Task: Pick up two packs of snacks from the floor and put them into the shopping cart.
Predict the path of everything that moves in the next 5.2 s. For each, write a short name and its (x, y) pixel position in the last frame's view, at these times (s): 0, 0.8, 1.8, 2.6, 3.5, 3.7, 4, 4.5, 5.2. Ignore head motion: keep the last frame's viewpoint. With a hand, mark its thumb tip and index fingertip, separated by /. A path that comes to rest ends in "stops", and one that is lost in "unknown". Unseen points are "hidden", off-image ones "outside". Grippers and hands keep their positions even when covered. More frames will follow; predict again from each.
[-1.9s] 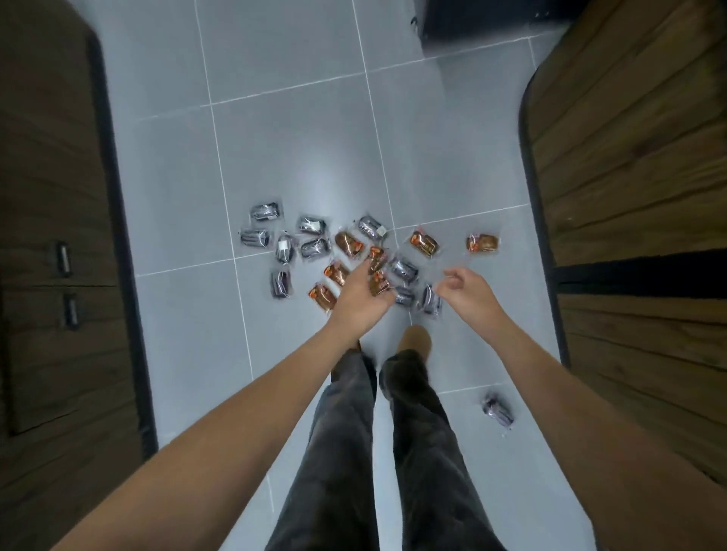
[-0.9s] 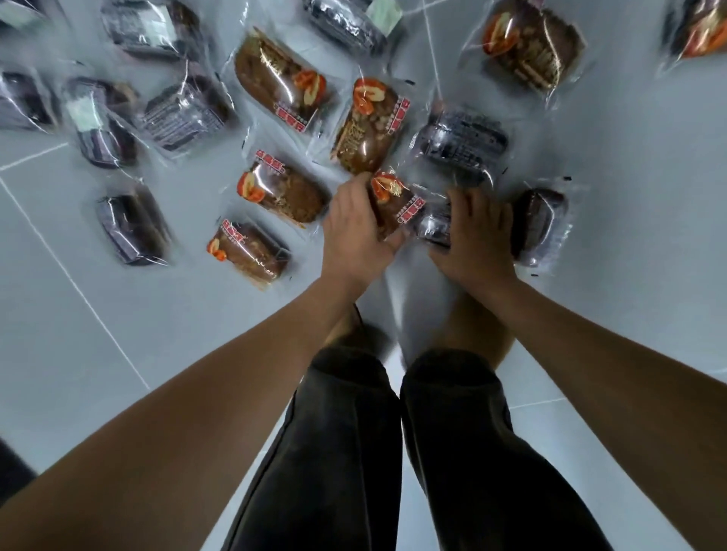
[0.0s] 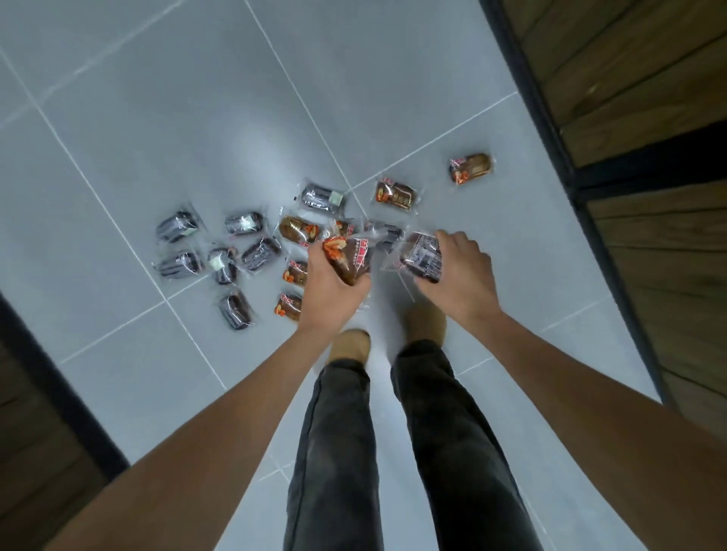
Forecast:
brown snack pack with orange label: (349, 257) hidden hidden outside outside outside outside outside outside
dark purple snack pack: (421, 256) hidden hidden hidden outside outside outside outside hidden

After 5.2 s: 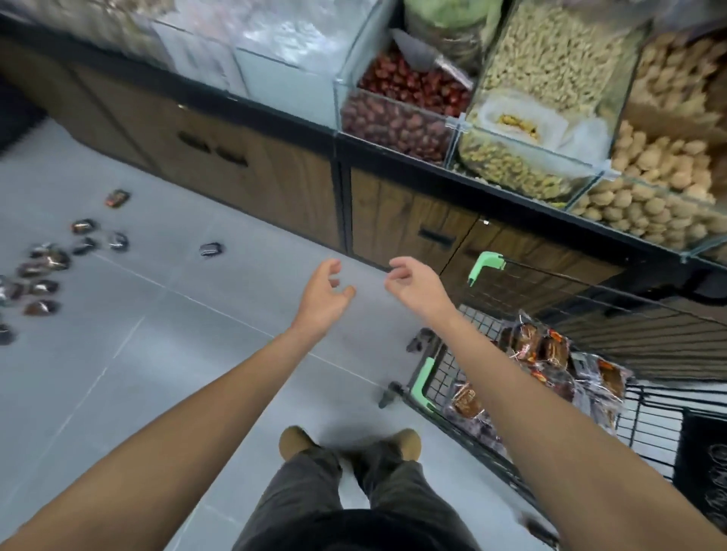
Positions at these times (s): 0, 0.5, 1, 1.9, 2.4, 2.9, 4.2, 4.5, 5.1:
dark purple snack pack: (210, 249) (210, 249) (210, 249) (210, 249) (210, 249) (210, 249) (139, 245) (140, 241) (144, 210)
dark purple snack pack: (117, 241) (117, 241) (117, 241) (117, 241) (117, 241) (117, 241) (99, 238) (107, 237) (114, 195)
left hand: (351, 286)/(339, 264) (144, 269)/(128, 247) (5, 228)/outside outside (23, 180)/(22, 175) (147, 246)/(149, 240) (117, 245)/(112, 238) (114, 247)/(115, 238) (115, 208)/(121, 198)
right hand: (388, 283)/(389, 266) (176, 261)/(178, 246) (46, 227)/(50, 214) (18, 145)/(29, 141) (64, 188)/(86, 182) (177, 250)/(186, 237) (133, 247)/(135, 237) (132, 243)/(137, 234) (132, 212)/(141, 196)

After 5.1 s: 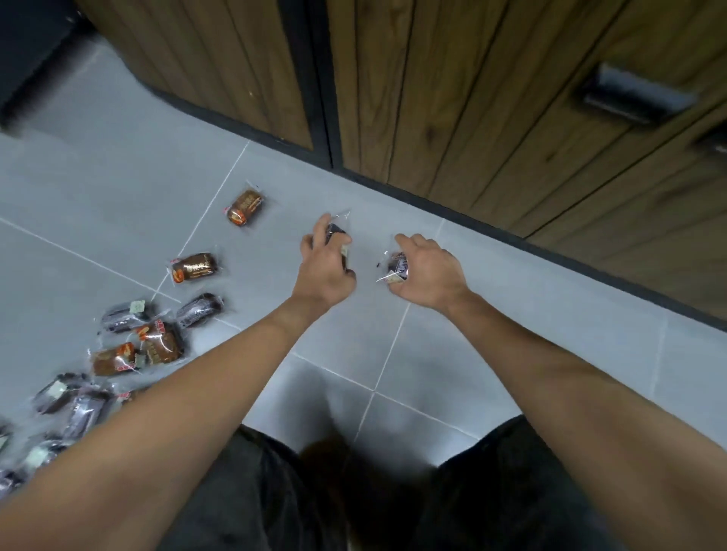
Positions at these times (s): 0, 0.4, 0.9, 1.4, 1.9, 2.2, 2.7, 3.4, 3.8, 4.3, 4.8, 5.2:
dark purple snack pack: (395, 267) (716, 207) hidden hidden hidden hidden hidden hidden hidden hidden hidden hidden
dark purple snack pack: (336, 237) (559, 142) hidden hidden hidden hidden hidden outside outside outside outside hidden
left hand: (342, 271)/(347, 243) (536, 212)/(571, 162) unknown
right hand: (386, 280)/(394, 237) (657, 243)/(675, 157) unknown

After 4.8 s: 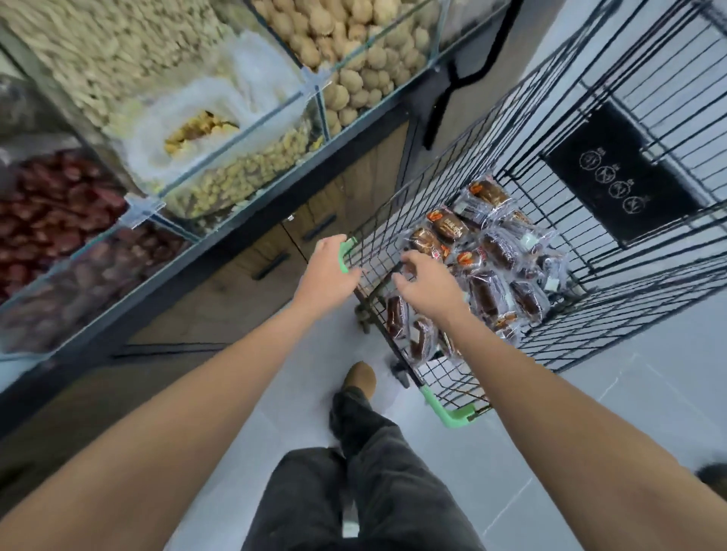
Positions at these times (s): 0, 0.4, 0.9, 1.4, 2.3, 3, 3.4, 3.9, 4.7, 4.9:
left hand: (357, 266)/(343, 234) (261, 371)/(223, 344) outside outside outside outside outside outside outside outside
right hand: (392, 274)/(397, 256) (279, 355)/(274, 320) outside outside outside outside outside outside outside outside

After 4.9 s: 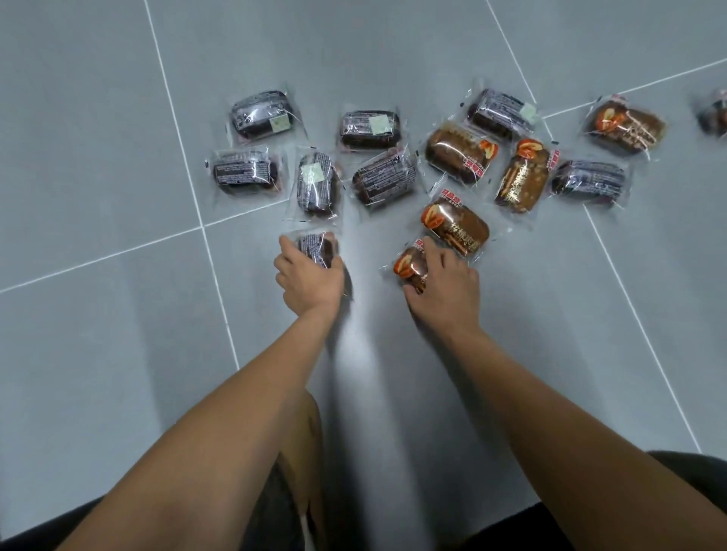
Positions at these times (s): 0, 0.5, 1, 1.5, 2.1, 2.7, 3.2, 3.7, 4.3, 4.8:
dark purple snack pack: (317, 250) (311, 211) hidden hidden hidden hidden hidden hidden hidden hidden
brown snack pack with orange label: (413, 265) (451, 238) hidden hidden hidden hidden hidden hidden hidden hidden
left hand: (336, 256)/(281, 238) (333, 220)/(261, 186) unknown
right hand: (405, 281)/(427, 237) (438, 251)/(479, 189) unknown

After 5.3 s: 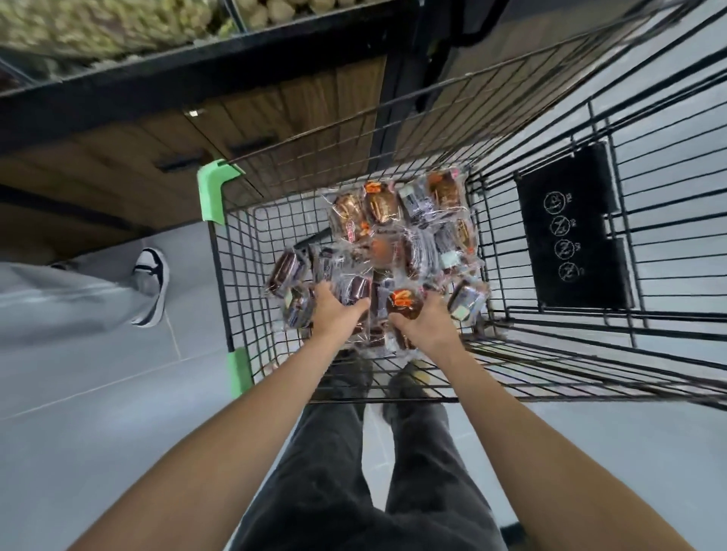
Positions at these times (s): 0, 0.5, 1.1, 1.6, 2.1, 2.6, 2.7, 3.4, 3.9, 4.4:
left hand: (369, 298)/(335, 282) (363, 297)/(339, 274) outside/(202, 518) outside outside outside outside outside outside outside
right hand: (391, 315)/(419, 302) (402, 313)/(411, 296) (279, 507)/(265, 462) outside outside outside outside outside outside outside

